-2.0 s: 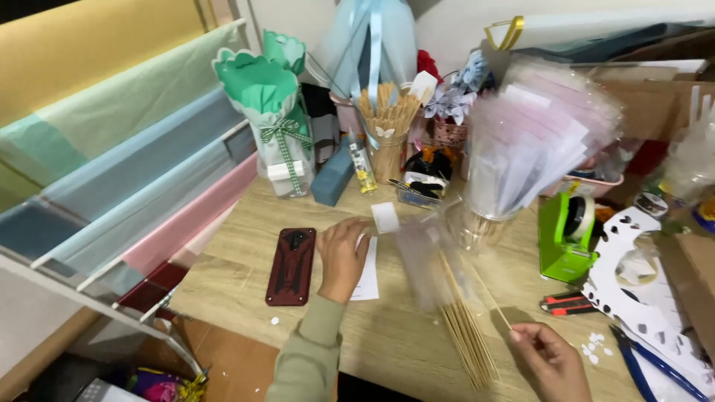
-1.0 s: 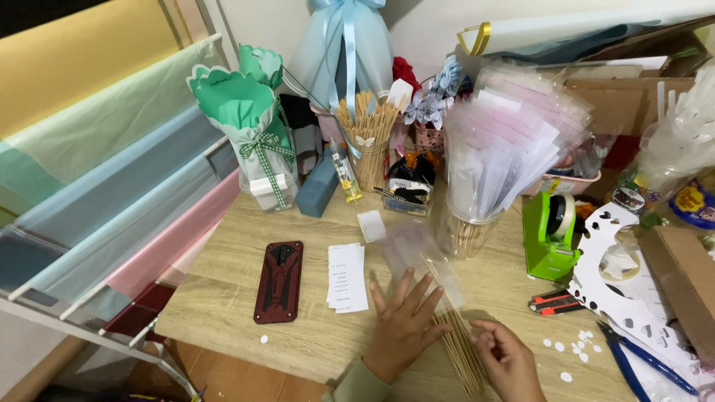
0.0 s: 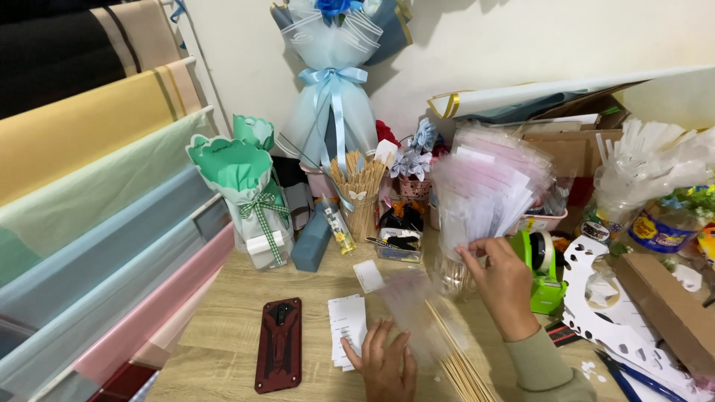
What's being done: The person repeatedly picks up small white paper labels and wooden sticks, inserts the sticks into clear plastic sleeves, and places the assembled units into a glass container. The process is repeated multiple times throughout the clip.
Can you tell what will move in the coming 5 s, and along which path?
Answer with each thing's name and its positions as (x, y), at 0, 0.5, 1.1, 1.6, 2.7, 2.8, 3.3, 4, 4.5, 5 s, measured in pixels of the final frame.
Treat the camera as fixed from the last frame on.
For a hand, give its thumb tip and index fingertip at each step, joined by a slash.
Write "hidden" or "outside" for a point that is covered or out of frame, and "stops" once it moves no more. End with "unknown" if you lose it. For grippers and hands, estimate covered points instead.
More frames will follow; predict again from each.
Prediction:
clear plastic sleeve on wooden stick: (456, 229) (471, 219) (438, 345) (480, 359) (495, 395) (495, 396) (476, 360) (503, 307) (485, 305) (453, 336)
white paper slip: (454, 227) (469, 214) (440, 346) (477, 357) (496, 396) (494, 397) (432, 367) (352, 330) (327, 322) (356, 335)
left hand: (407, 349)/(410, 339) (403, 349)/(408, 338) (443, 343)/(447, 331) (411, 352)/(400, 324) outside/(443, 401) outside/(441, 399) (387, 375)/(385, 374) (331, 296)/(343, 298) (326, 293)/(331, 295) (336, 307)/(343, 304)
right hand: (458, 252)/(472, 251) (483, 236)/(483, 233) (462, 390)/(460, 357) (549, 383)/(537, 370) (569, 394)/(552, 384) (570, 394)/(551, 383) (578, 371)/(577, 360) (546, 386)/(545, 373) (525, 383)/(521, 372) (485, 380)/(481, 362)

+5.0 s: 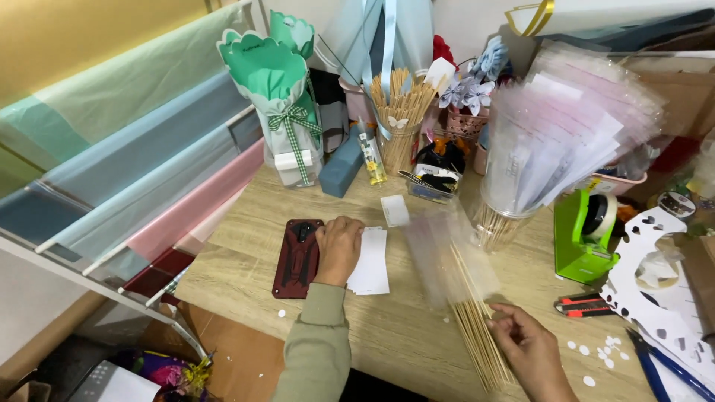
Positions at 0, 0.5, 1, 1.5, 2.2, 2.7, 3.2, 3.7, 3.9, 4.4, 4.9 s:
clear plastic sleeve on wooden stick: hidden hidden (513, 179) (514, 174) (520, 256) (503, 322) (482, 309) (500, 313) (508, 306) (501, 312) (508, 323)
white paper slip: hidden hidden (512, 173) (510, 168) (529, 252) (515, 328) (488, 312) (499, 312) (505, 304) (495, 312) (505, 319)
left hand: (356, 231)/(363, 229) (387, 257)/(362, 222) (358, 236)/(344, 214) (359, 238)/(349, 218) (430, 277)/(430, 249) (480, 288)/(482, 258) (456, 268)/(461, 261) (454, 279)/(450, 274) (416, 265)/(446, 290) (441, 287)/(452, 292) (445, 285)/(450, 283)
right hand: (491, 325)/(492, 308) (482, 331)/(483, 311) (507, 205)/(529, 199) (521, 193)/(528, 196) (523, 272)/(518, 271) (517, 339)/(518, 341) (516, 371)/(510, 328) (542, 352)/(522, 333) (573, 344)/(554, 322) (568, 349)/(551, 333) (570, 354)/(551, 333)

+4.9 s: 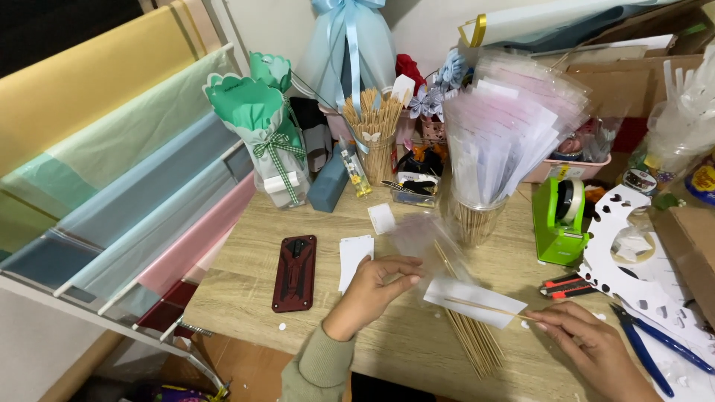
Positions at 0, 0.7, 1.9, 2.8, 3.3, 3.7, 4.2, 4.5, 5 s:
clear plastic sleeve on wooden stick: (484, 307) (486, 307) (483, 293) (447, 277) (445, 278) stops
white paper slip: (474, 301) (477, 304) (407, 266) (351, 260) (343, 252) (347, 263) stops
left hand: (418, 277)/(424, 276) (420, 285)/(437, 287) (372, 257)/(375, 260) (347, 286)/(357, 284) (389, 293)/(380, 273) (455, 307)/(438, 271) (450, 299)/(435, 259) (442, 301)/(428, 258) (444, 302)/(431, 269)
right hand: (548, 331)/(529, 313) (548, 334)/(529, 320) (555, 333)/(541, 318) (478, 318)/(476, 300) (476, 324)/(470, 303) (484, 334)/(477, 314) (486, 338)/(479, 319) (483, 338)/(478, 319) (484, 338)/(481, 314)

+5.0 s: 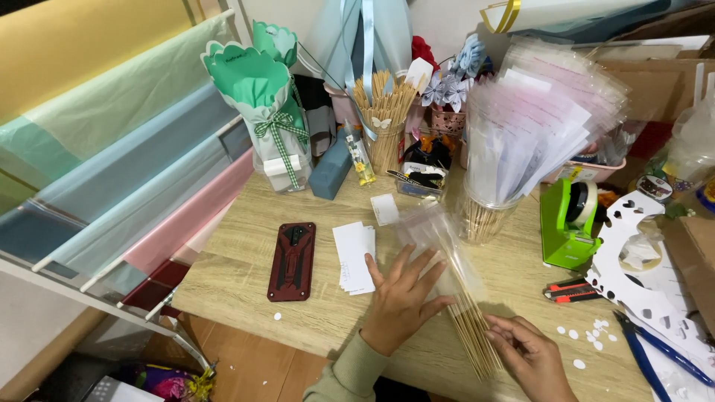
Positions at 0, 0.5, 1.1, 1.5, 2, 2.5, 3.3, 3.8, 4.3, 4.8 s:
clear plastic sleeve on wooden stick: hidden hidden hidden hidden hidden hidden (489, 177) (501, 167) (513, 170) (623, 170)
white paper slip with lines of text: hidden hidden hidden hidden hidden hidden (488, 171) (499, 159) (506, 160) (624, 165)
left hand: (455, 302)/(442, 267) (382, 255)/(328, 229) (355, 294)/(332, 216) (353, 309)/(367, 223) (357, 299)/(377, 221) (390, 270)/(356, 219) (289, 258)/(309, 239) (293, 257)/(311, 239) (294, 257)/(313, 239) (328, 257)/(347, 243)
right hand: (488, 339)/(487, 315) (487, 323)/(483, 305) (491, 321)/(488, 310) (487, 324)/(483, 312) (481, 326)/(477, 317) (480, 326)/(476, 321) (482, 201)/(504, 196) (510, 194)/(512, 184) (520, 193)/(529, 181) (611, 206)/(647, 208)

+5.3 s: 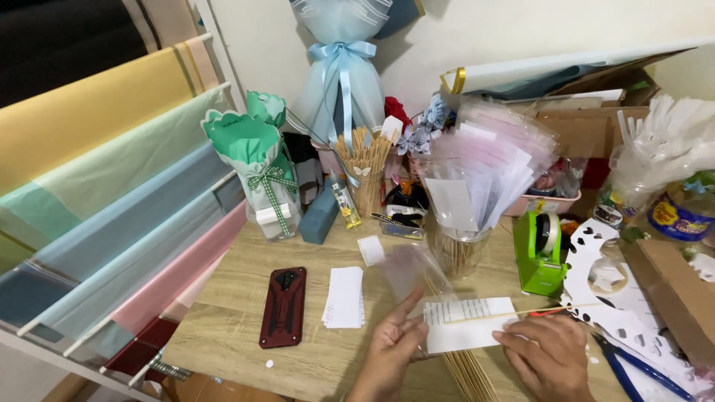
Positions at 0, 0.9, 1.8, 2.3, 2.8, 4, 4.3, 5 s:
clear plastic sleeve on wooden stick: (480, 318) (472, 340) (471, 346) (471, 347) (489, 299) (441, 301) (438, 290) hidden
white paper slip with lines of text: (469, 324) (462, 335) (461, 342) (451, 343) (353, 287) (356, 279) (351, 294) (351, 294)
clear plastic sleeve on wooden stick: (452, 210) (452, 210) (452, 210) (452, 210) (452, 210) (452, 210) (452, 210) (481, 245)
white grid-printed paper slip: (451, 204) (451, 204) (451, 204) (451, 204) (451, 204) (451, 204) (451, 204) (477, 240)
left hand: (427, 326)/(418, 290) (403, 320)/(388, 304) (415, 348)/(411, 340) (416, 349)/(410, 346) (317, 272)/(321, 269) (373, 287)/(345, 261) (352, 277)/(339, 259) (416, 336)/(401, 299)
right hand: (501, 340)/(499, 333) (547, 350)/(532, 339) (560, 354)/(535, 342) (576, 358)/(534, 339) (575, 350)/(562, 337) (464, 346)/(461, 326) (486, 280)/(488, 264) (488, 273)/(494, 271)

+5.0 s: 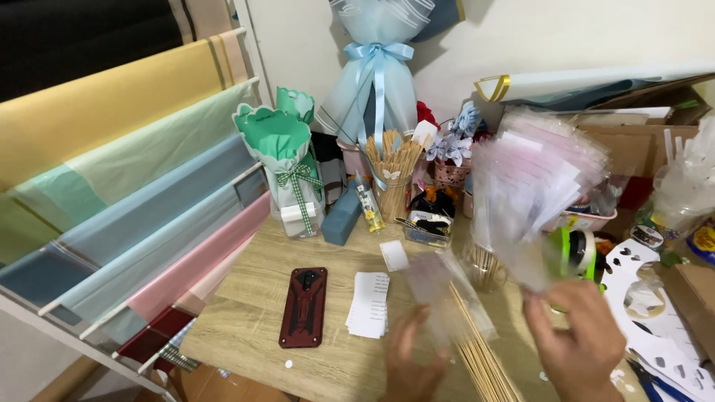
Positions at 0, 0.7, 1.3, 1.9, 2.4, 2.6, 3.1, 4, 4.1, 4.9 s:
clear plastic sleeve on wooden stick: (523, 262) (492, 335) (505, 360) (510, 366) (508, 363) (500, 362) (503, 368) (499, 376) (499, 375) (529, 311)
white grid-printed paper slip: (520, 257) (482, 331) (496, 357) (506, 364) (501, 361) (493, 359) (493, 363) (490, 372) (484, 367) (368, 301)
left hand: (442, 352)/(427, 311) (440, 329)/(430, 298) (440, 343)/(443, 335) (448, 366)/(454, 363) (447, 372)/(455, 357) (449, 366)/(452, 362) (433, 357)/(447, 353) (448, 370)/(444, 365) (444, 366)/(440, 361) (358, 265)/(368, 273)
right hand: (529, 292)/(537, 291) (557, 373)/(543, 350) (589, 386)/(562, 366) (587, 384)/(564, 357) (581, 383)/(563, 358) (576, 386)/(555, 361) (581, 388)/(558, 364) (573, 391)/(554, 364) (581, 388)/(559, 366) (584, 374)/(578, 361)

